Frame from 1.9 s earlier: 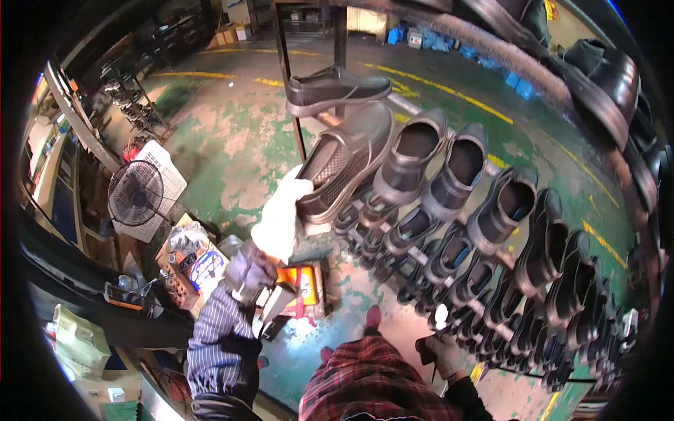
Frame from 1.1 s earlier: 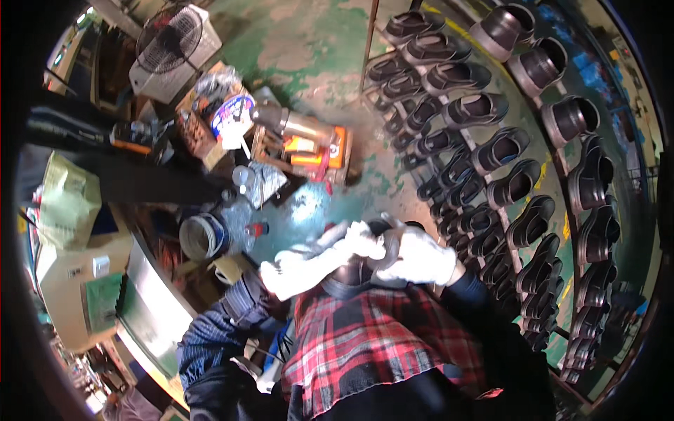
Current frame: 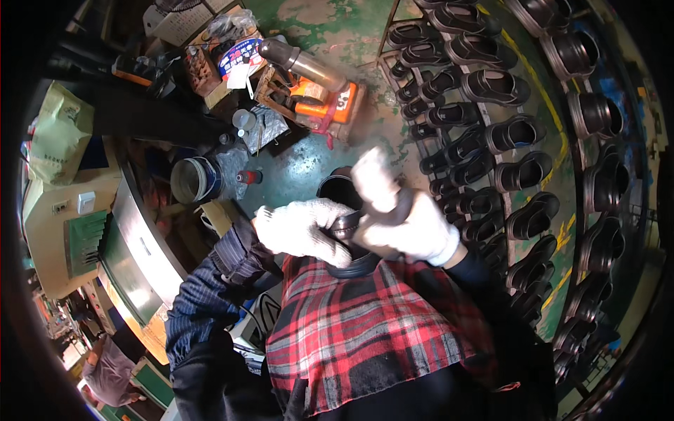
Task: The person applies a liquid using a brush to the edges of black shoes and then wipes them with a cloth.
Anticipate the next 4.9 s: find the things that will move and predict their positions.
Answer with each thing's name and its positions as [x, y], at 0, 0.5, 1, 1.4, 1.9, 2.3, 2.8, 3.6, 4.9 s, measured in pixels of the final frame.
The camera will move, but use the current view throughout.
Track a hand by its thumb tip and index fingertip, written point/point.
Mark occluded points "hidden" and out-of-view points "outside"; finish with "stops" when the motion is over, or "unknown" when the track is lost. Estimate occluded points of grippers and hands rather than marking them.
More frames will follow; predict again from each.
black slip-on shoe: [348, 223] [349, 225] [344, 228] [340, 212] [339, 211] [340, 222] [338, 221] [396, 149] [357, 232]
bundle of thin brush, white cloth and dark pad: [385, 200] [382, 193] [367, 209] [365, 233] [358, 263] [451, 202] [443, 233] hidden [502, 187]
left hand: [342, 263]/[345, 246] [341, 265]/[347, 252] [342, 266]/[345, 255] [329, 259]/[337, 249] [322, 268]/[335, 256] [329, 234]/[337, 223] [327, 232]/[343, 224] [334, 252]/[333, 242] [313, 271]/[291, 197]
right hand: [367, 236]/[366, 221] [360, 222]/[363, 204] [351, 237]/[356, 217] [360, 246]/[373, 226] [363, 250]/[355, 237] [454, 198]/[425, 228] [391, 281]/[379, 278] [415, 138]/[398, 142] [529, 173]/[490, 181]

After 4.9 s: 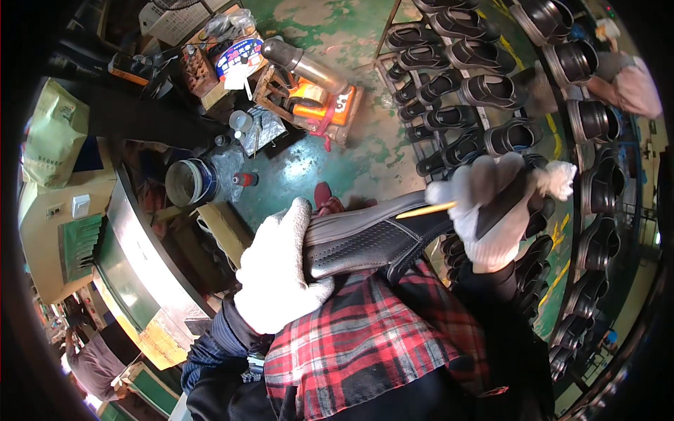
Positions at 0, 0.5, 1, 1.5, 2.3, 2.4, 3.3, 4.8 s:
black slip-on shoe: [369, 237] [380, 229] [353, 173] [344, 166] [324, 169] [330, 165] outside outside
bundle of thin brush, white cloth and dark pad: [511, 195] [549, 187] [480, 162] [486, 137] [392, 122] [438, 100] [504, 205] [501, 212]
left hand: [324, 276]/[302, 202] [320, 268]/[294, 217] [280, 266]/[279, 224] [266, 240]/[269, 210] [257, 225]/[261, 226] [255, 226]/[258, 227] outside [533, 12]/[530, 17]
right hand: [536, 182]/[499, 189] [521, 177]/[514, 179] [458, 175]/[471, 145] [448, 142]/[445, 134] [387, 125]/[402, 135] [412, 109]/[421, 117] [489, 196]/[492, 208] [488, 206]/[488, 211]

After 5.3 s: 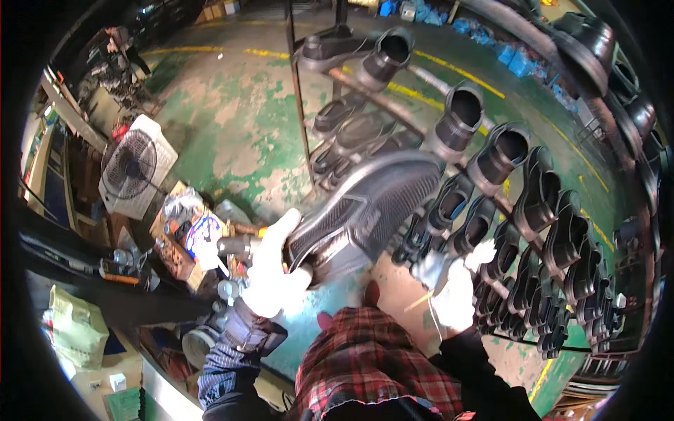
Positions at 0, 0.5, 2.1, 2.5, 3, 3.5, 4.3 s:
black slip-on shoe: [363, 216] [318, 339] [321, 335] [333, 328] [344, 333] [348, 330] [356, 341]
bundle of thin brush, white cloth and dark pad: [455, 268] [386, 284] [371, 255] [391, 256] [427, 291] [434, 308] [440, 272]
left hand: [304, 267]/[295, 218] [280, 380]/[247, 343] [282, 374]/[282, 366] [284, 381]/[287, 364] [298, 374]/[295, 357] [303, 380]/[299, 361] [333, 389]/[295, 342]
right hand: [439, 270]/[434, 264] [387, 273]/[365, 279] [348, 269]/[339, 256] [382, 256]/[367, 255] [438, 266]/[416, 284] [450, 305]/[405, 306] [451, 257]/[432, 274]

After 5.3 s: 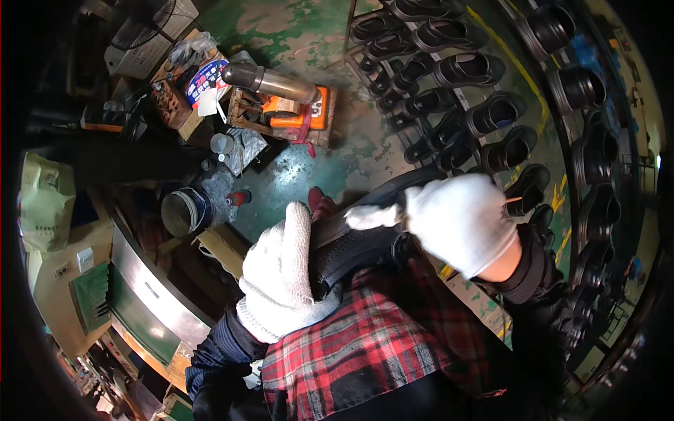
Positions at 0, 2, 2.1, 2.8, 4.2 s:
black slip-on shoe: [363, 232] [360, 132] [362, 127] outside outside
bundle of thin brush, white cloth and dark pad: [395, 215] [462, 187] [463, 192] [499, 211] [476, 220]
left hand: [331, 280]/[294, 203] [280, 152]/[298, 160] [276, 147]/[292, 151] outside [531, 25]/[551, 18]
right hand: [417, 211]/[424, 205] [437, 199]/[440, 185] [438, 201]/[440, 189] [488, 212]/[496, 192] [466, 217]/[463, 225]

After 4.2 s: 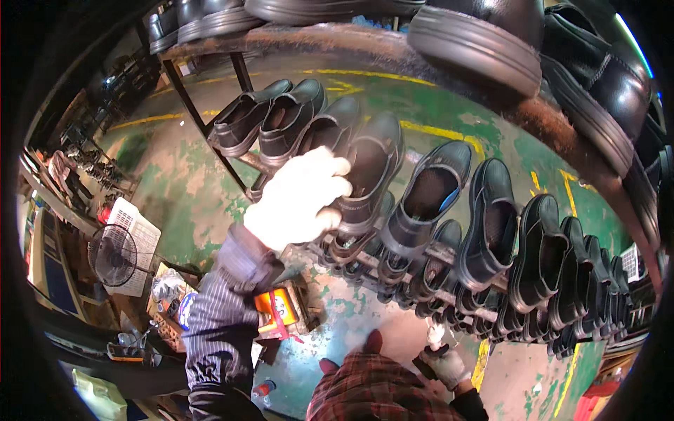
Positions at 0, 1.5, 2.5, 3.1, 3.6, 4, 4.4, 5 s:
black slip-on shoe: [369, 172] outside outside outside outside outside outside [326, 415]
bundle of thin brush, white cloth and dark pad: [433, 349] [340, 386] [350, 415] outside [349, 412] [355, 405] [323, 409] [317, 389]
left hand: [333, 215]/[343, 188] outside outside outside/[322, 416] outside outside outside outside/[304, 414]
right hand: [420, 355]/[425, 358] [328, 406]/[329, 402] outside/[335, 417] outside/[306, 419] outside/[335, 412] outside/[341, 411] outside/[308, 412] [318, 407]/[307, 397]

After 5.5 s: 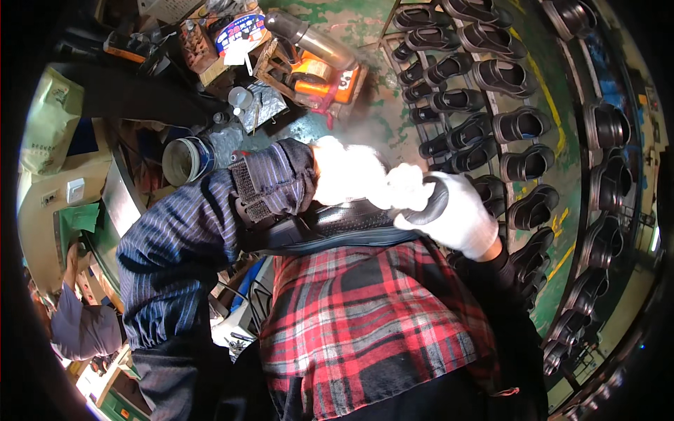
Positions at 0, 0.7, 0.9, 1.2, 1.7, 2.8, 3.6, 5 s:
black slip-on shoe: [337, 226] [340, 230] [335, 233] [352, 227] [405, 151] [385, 233] [385, 221] [377, 229]
bundle of thin brush, white cloth and dark pad: [417, 196] [423, 194] [415, 195] [477, 138] [480, 103] [393, 203] [431, 148] [402, 199]
left hand: [373, 202]/[385, 199] [374, 201]/[372, 206] [374, 208]/[374, 204] [379, 230]/[400, 218] [349, 215]/[332, 196] [359, 255]/[364, 188] [352, 245]/[302, 171] [355, 253]/[326, 172]
right hand: [395, 221]/[408, 197] [396, 215]/[409, 205] [401, 202]/[418, 195] [449, 157]/[446, 155] [450, 121]/[453, 110] [393, 214]/[413, 202] [421, 179]/[424, 164] [429, 201]/[429, 193]

